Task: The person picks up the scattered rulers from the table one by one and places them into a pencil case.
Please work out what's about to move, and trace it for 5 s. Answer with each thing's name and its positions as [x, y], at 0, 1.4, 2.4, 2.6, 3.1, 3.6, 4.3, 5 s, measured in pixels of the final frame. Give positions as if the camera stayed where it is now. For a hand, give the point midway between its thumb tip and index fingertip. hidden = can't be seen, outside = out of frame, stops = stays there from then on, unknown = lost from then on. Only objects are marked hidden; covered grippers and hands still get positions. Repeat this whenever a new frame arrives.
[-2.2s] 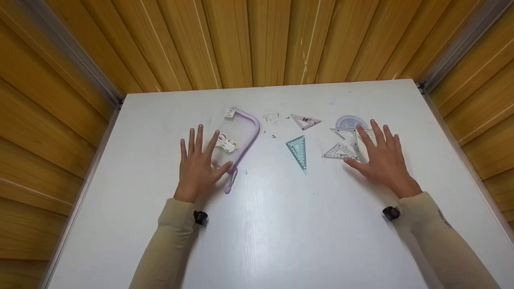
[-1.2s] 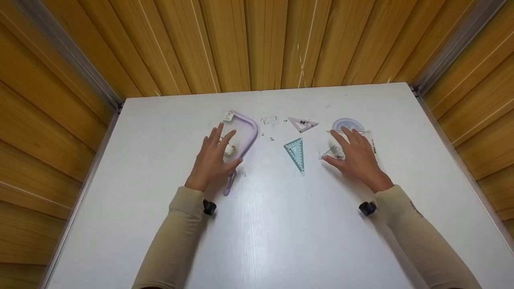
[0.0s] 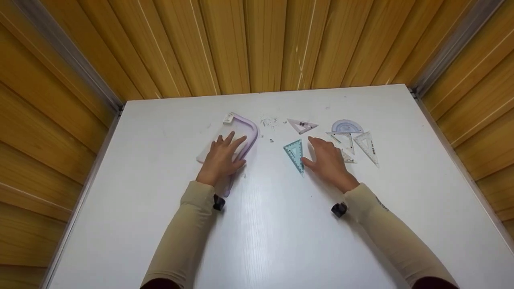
clear pencil case with purple zipper: [235, 135] [233, 137] [231, 140] [232, 140] [238, 143] stops
teal triangle ruler: [296, 153] [295, 151] [299, 147] [300, 147] [301, 146] [304, 144] [312, 142] [320, 136]
left hand: [249, 151] [249, 153] [245, 148] [244, 145] [237, 141] [232, 142] [228, 141] [227, 139]
right hand: [310, 150] [302, 154] [314, 149] [314, 149] [315, 148] [317, 148] [325, 144] [331, 140]

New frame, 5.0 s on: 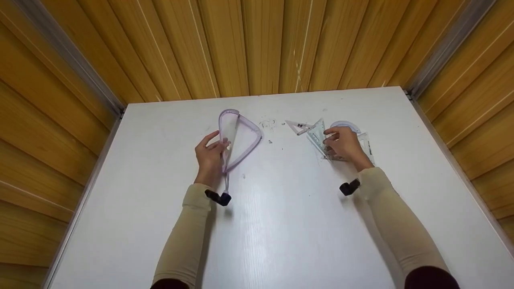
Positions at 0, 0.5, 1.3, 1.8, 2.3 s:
teal triangle ruler: [317, 136] [317, 134] [305, 132] [290, 127] [275, 126]
right hand: [329, 140] [327, 138] [315, 133] [299, 130] [286, 129]

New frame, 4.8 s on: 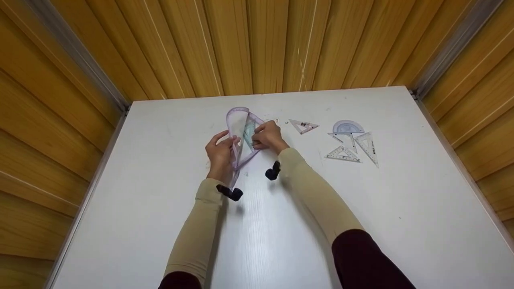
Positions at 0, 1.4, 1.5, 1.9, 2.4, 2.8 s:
right hand: [257, 138] [259, 137] [260, 137] [259, 134] [263, 129] [276, 125]

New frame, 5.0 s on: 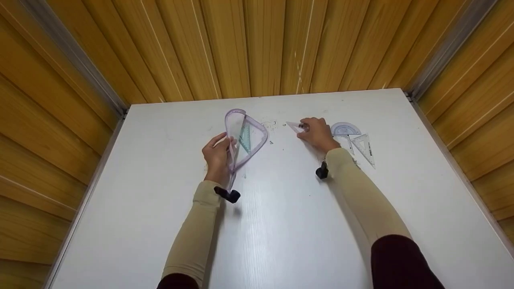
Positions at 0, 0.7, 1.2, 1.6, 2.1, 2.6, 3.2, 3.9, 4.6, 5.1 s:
pink triangle ruler: [298, 127] [298, 127] [301, 129] [303, 129] [303, 126] [304, 125] [306, 124] [308, 125] [297, 124] [285, 123]
right hand: [303, 131] [303, 132] [308, 131] [312, 129] [313, 130] [313, 128] [315, 124] [316, 123] [305, 123] [294, 122]

